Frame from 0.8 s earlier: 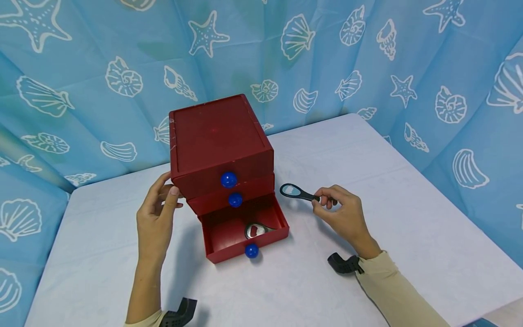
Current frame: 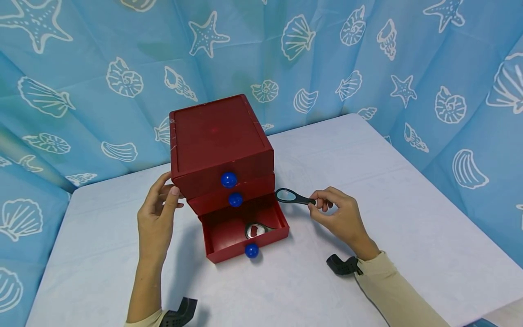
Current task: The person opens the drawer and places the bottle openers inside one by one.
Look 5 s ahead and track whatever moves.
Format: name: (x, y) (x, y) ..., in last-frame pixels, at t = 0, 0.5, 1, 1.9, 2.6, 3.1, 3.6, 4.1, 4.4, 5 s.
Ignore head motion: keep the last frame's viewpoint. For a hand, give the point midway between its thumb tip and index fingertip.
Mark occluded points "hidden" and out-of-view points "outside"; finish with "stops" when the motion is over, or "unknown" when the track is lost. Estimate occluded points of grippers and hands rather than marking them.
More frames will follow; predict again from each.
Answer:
black-handled bottle opener: (301, 200) (294, 204) (285, 211) (268, 219) (252, 225) stops
right hand: (313, 203) (308, 206) (300, 212) (287, 219) (289, 217) (289, 219) (288, 218) stops

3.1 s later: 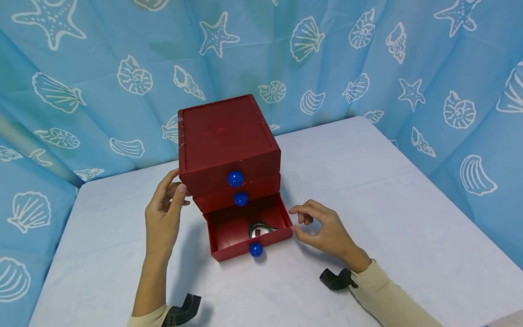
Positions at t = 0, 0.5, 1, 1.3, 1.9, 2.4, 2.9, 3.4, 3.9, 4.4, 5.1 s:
red plastic drawer with blue knob: (250, 232) (250, 230) (249, 228) (249, 227) (248, 226) (247, 224) (247, 223) (247, 222) (246, 220) stops
right hand: (294, 220) (293, 219) (293, 218) (292, 217) (292, 216) (292, 214) (291, 213) (290, 211) (289, 209) (288, 208) (287, 205)

